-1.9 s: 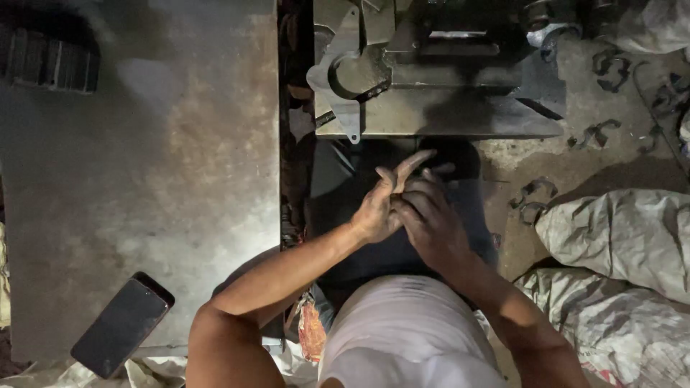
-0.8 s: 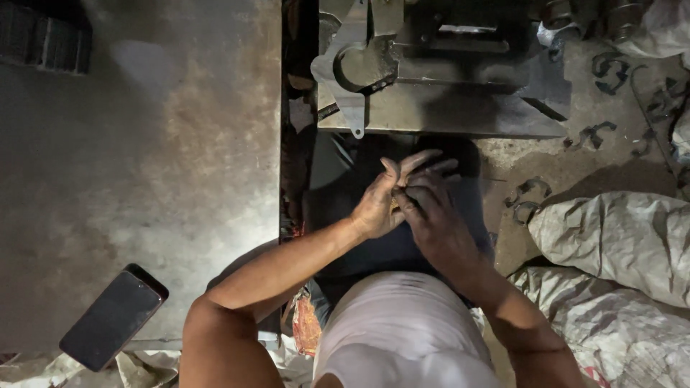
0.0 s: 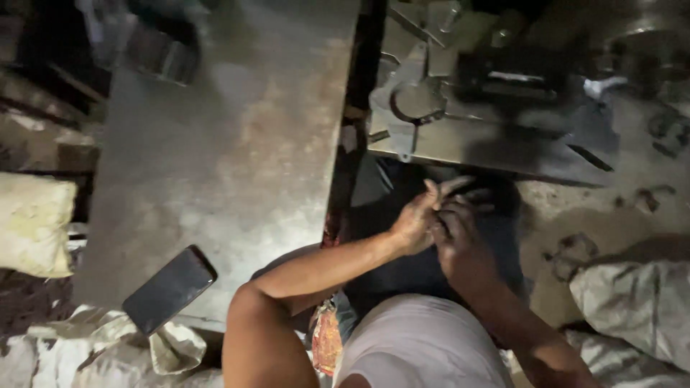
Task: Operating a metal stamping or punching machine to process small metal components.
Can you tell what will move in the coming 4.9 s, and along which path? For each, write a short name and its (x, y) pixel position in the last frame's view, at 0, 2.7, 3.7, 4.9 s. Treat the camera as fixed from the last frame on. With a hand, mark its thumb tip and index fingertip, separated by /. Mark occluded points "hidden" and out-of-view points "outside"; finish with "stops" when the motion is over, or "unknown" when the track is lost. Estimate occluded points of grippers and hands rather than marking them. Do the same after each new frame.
left hand: (426, 179)/(472, 180) (429, 144)/(455, 155) (430, 154)/(463, 168) (435, 163)/(461, 175)
right hand: (436, 236)/(431, 215) (461, 193)/(459, 185) (439, 194)/(438, 183) (436, 213)/(438, 199)

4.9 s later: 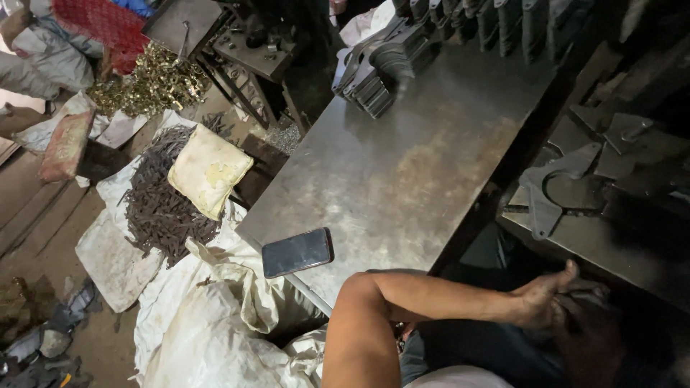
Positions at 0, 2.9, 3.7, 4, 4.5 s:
left hand: (570, 262)/(595, 289) (552, 347)/(574, 312) (572, 303)/(584, 274) (576, 306)/(592, 274) (580, 275)/(591, 255)
right hand: (554, 308)/(563, 296) outside outside outside outside

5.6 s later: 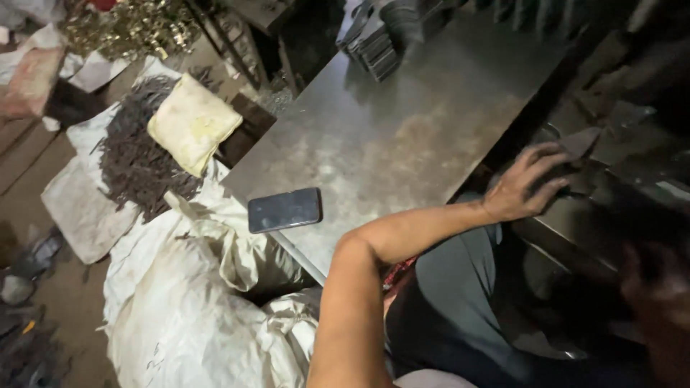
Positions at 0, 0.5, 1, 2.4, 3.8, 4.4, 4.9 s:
gray metal plate with U-shaped cutout: (544, 164) (538, 151) (518, 133) (549, 135) (533, 134) (599, 198) (637, 179)
left hand: (560, 188)/(563, 161) (546, 152)/(519, 147) (518, 120)/(504, 117) (533, 149)/(541, 115) (526, 124)/(506, 126) (621, 181)/(590, 178) (623, 176)/(610, 196)
right hand: (633, 271)/(644, 259) (588, 280)/(602, 273) (579, 282)/(587, 268) (566, 284)/(557, 285) (557, 286)/(555, 262) (623, 262)/(587, 261) (651, 225)/(633, 229)

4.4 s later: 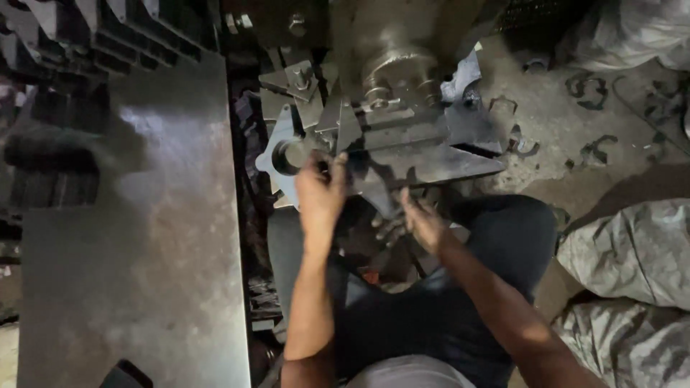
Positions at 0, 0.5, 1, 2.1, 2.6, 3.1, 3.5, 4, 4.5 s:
gray metal plate with U-shaped cutout: (351, 167) (356, 139) (351, 139) (360, 144) (412, 131) (417, 124) (408, 126) (417, 113) (407, 121)
left hand: (345, 155)/(331, 164) (345, 147)/(354, 163) (351, 166)/(349, 162) (354, 142)/(354, 145) (384, 164)/(393, 153) (396, 161)/(387, 153) (384, 168)/(378, 166) (399, 127)/(411, 105) (373, 151)/(375, 142)
right hand: (403, 191)/(390, 205) (389, 162)/(387, 168) (379, 163)/(376, 181) (411, 174)/(396, 163) (404, 170)/(400, 155) (404, 164)/(398, 150) (408, 154)/(415, 126) (427, 151)/(444, 129) (440, 141)/(437, 124)

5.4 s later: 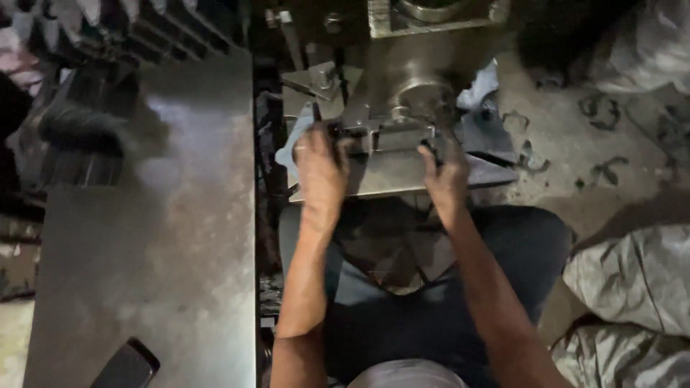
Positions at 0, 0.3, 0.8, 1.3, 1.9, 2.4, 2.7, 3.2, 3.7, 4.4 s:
gray metal plate with U-shaped cutout: (397, 125) (382, 127) hidden hidden hidden hidden hidden hidden hidden hidden
gray metal plate with U-shaped cutout: (290, 154) (287, 151) (356, 163) (338, 140) (376, 140) (368, 158) (425, 130) (430, 120) (389, 111) (371, 129)
left hand: (339, 144)/(317, 129) (267, 155)/(259, 160) (351, 160)/(347, 170) (350, 164)/(352, 167) (361, 171)/(352, 149) (357, 157)/(360, 159) (368, 168)/(375, 159) (381, 175)/(380, 163) (362, 153)/(353, 131) (347, 162)/(348, 161)
right hand: (425, 146)/(437, 129) (427, 146)/(438, 151) (385, 190)/(378, 192) (377, 161)/(372, 180) (410, 162)/(391, 171) (399, 177)/(392, 184) (393, 169)/(387, 161) (395, 159)/(436, 105) (403, 161)/(416, 135) (421, 156)/(417, 140)

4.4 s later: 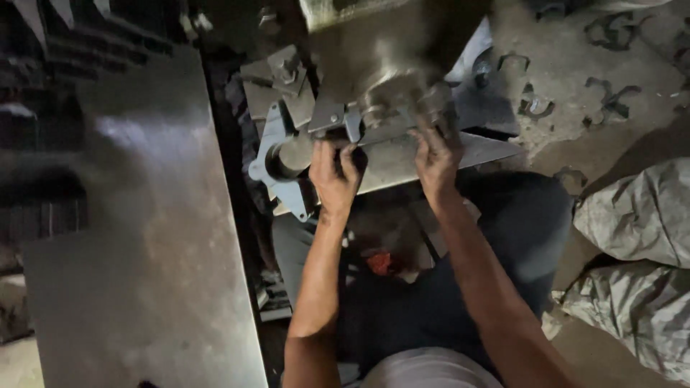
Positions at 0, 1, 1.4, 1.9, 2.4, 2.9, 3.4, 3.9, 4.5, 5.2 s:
gray metal plate with U-shaped cutout: (263, 167) (271, 147) (346, 173) (340, 146) (364, 156) (344, 144) (402, 102) (421, 96) (380, 114) (388, 111)
left hand: (345, 146)/(346, 144) (248, 156)/(253, 163) (335, 166)/(325, 169) (339, 165)/(342, 168) (347, 181)/(331, 168) (327, 131)/(321, 123) (347, 144)/(352, 131) (380, 152)/(385, 128) (370, 141)/(353, 126) (364, 143)/(358, 135)
right hand: (423, 131)/(417, 114) (451, 143)/(462, 139) (390, 189)/(383, 207) (372, 169)/(369, 174) (395, 149)/(369, 176) (405, 142)/(401, 150) (382, 148)/(377, 138) (408, 125)/(438, 93) (410, 145)/(414, 114) (433, 125)/(425, 109)

